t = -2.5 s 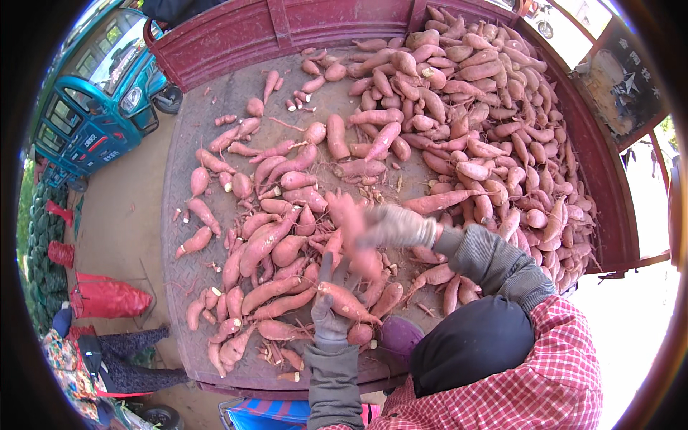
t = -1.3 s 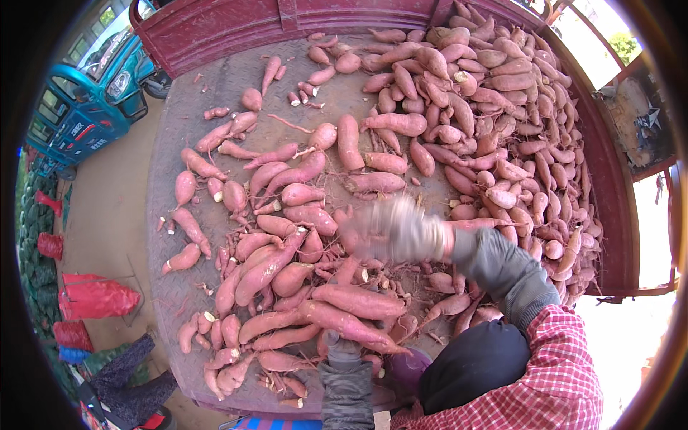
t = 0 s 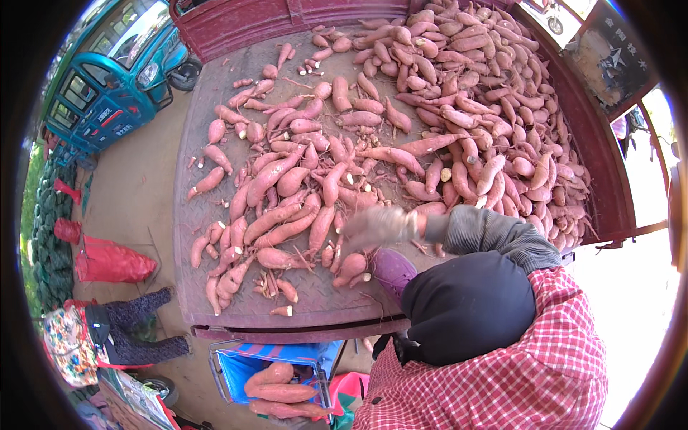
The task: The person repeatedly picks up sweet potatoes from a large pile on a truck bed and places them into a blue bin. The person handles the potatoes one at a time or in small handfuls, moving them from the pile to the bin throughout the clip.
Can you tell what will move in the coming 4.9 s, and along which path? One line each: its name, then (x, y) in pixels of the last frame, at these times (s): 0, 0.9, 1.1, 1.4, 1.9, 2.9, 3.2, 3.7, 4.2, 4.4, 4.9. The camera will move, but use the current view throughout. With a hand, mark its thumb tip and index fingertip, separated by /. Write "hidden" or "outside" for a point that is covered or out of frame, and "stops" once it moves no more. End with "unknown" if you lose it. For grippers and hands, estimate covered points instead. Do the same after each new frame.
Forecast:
long pointed sweet potato: hidden (361, 238) (383, 257) (433, 243) (375, 193) (366, 269) (366, 257) (358, 270) (352, 281) (329, 312) (325, 314)
smooth oval sweet potato: hidden hidden hidden hidden hidden (422, 176) (378, 228) (370, 253) (367, 268) (336, 301) (338, 302)
round plump sweet potato: hidden hidden hidden hidden hidden hidden (452, 184) (448, 212) (401, 248) (368, 271) (355, 272)
left hand: (266, 382)/(264, 367) (329, 269)/(338, 251) (377, 252)/(388, 243) (433, 235)/(435, 231) (374, 183)/(385, 174) (364, 266)/(376, 239) (343, 244)/(369, 215) (371, 244)/(349, 228) (335, 267)/(344, 246) (315, 283)/(325, 263) (313, 295)/(323, 276)
right hand: (353, 246)/(346, 235) (404, 236)/(401, 217) (441, 231)/(448, 192) (477, 203)/(504, 174) (390, 182)/(388, 158) (441, 179)/(440, 166) (411, 224)/(408, 213) (435, 193)/(442, 177) (390, 256)/(381, 234) (383, 283)/(362, 258) (379, 282)/(381, 278)

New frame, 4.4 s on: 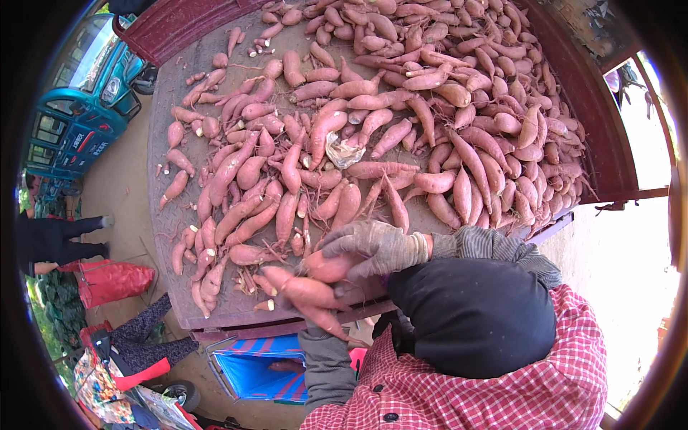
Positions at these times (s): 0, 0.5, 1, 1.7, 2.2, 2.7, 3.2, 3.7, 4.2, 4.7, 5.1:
long pointed sweet potato: (306, 303) (302, 306) (266, 391) hidden hidden hidden hidden hidden hidden hidden hidden
smooth oval sweet potato: (312, 291) (314, 292) (264, 376) hidden hidden hidden hidden hidden hidden hidden hidden
round plump sweet potato: (328, 266) (324, 262) (263, 360) hidden hidden hidden hidden hidden hidden hidden hidden
slender sweet potato with cut tip: (378, 169) (378, 169) (370, 168) (358, 268) (349, 253) (327, 254) (344, 249) (363, 264) (265, 374) hidden hidden
sweet potato with thin root: hidden hidden hidden (393, 180) (393, 180) (404, 173) (317, 198) (338, 222) hidden hidden hidden
fat curved sweet potato: (435, 182) (435, 182) (435, 182) (435, 182) (435, 182) (435, 182) (435, 182) (435, 182) (435, 182) (449, 117) (369, 135)
long thin sweet potato: hidden hidden hidden hidden hidden hidden hidden hidden hidden (469, 173) (409, 191)
left hand: (286, 277)/(297, 253) (286, 289)/(296, 266) (250, 383)/(253, 370) (352, 280)/(347, 258) (347, 269)/(341, 262) (348, 272)/(344, 254) (361, 253)/(348, 242) (364, 259)/(345, 255) (275, 373)/(258, 370) (290, 288)/(281, 277) (353, 187)/(355, 172)
right hand: (352, 272)/(327, 247) (353, 267)/(356, 262) (387, 179)/(388, 164) (373, 274)/(370, 262) (368, 242)/(376, 227) (377, 190)/(377, 184) (341, 204)/(338, 192) (342, 200)/(335, 218) (445, 186)/(445, 155) (445, 137)/(444, 129) (386, 143)/(376, 140)

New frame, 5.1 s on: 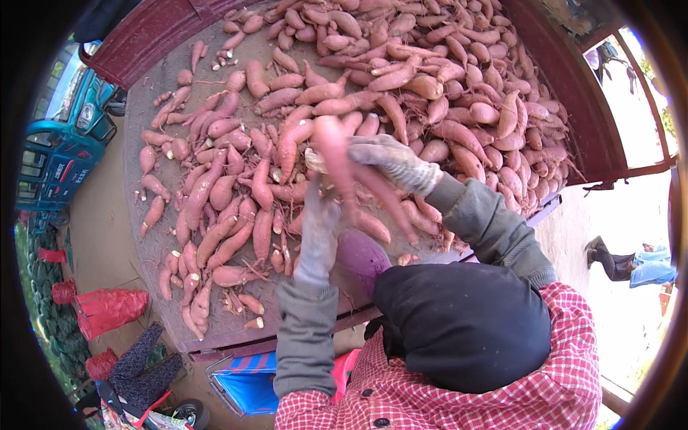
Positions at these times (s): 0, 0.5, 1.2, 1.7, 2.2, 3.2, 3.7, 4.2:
fat curved sweet potato: (332, 147) (270, 212) (317, 219) (314, 224) (302, 247) hidden hidden hidden
long thin sweet potato: (384, 198) (302, 220) (301, 204) (302, 193) (304, 206) (304, 216) stops
short oval sweet potato: hidden hidden hidden (347, 248) (347, 289) hidden hidden hidden
elongated pink sweet potato: hidden hidden hidden (425, 226) (358, 238) hidden hidden hidden
long reddish sweet potato: hidden hidden hidden hidden hidden (441, 154) (317, 248) (304, 267)
dark pink oblong sweet potato: hidden hidden hidden hidden hidden (443, 138) (353, 278) (343, 287)
small tapered sweet potato: hidden (427, 157) (427, 157) (427, 157) (427, 157) (427, 157) (427, 157) (391, 161)
left hand: (323, 202)/(325, 185) (293, 236)/(293, 233) (343, 244)/(339, 218) (335, 256)/(341, 231) (322, 293)/(344, 244) (273, 375)/(261, 371) (319, 271)/(337, 239) (325, 279)/(330, 244)
right hand: (353, 151)/(344, 148) (409, 215)/(414, 193) (371, 189)/(362, 155) (411, 212)/(413, 184) (361, 229)/(337, 204) (445, 169)/(450, 139) (365, 254)/(343, 215) (406, 181)/(408, 162)

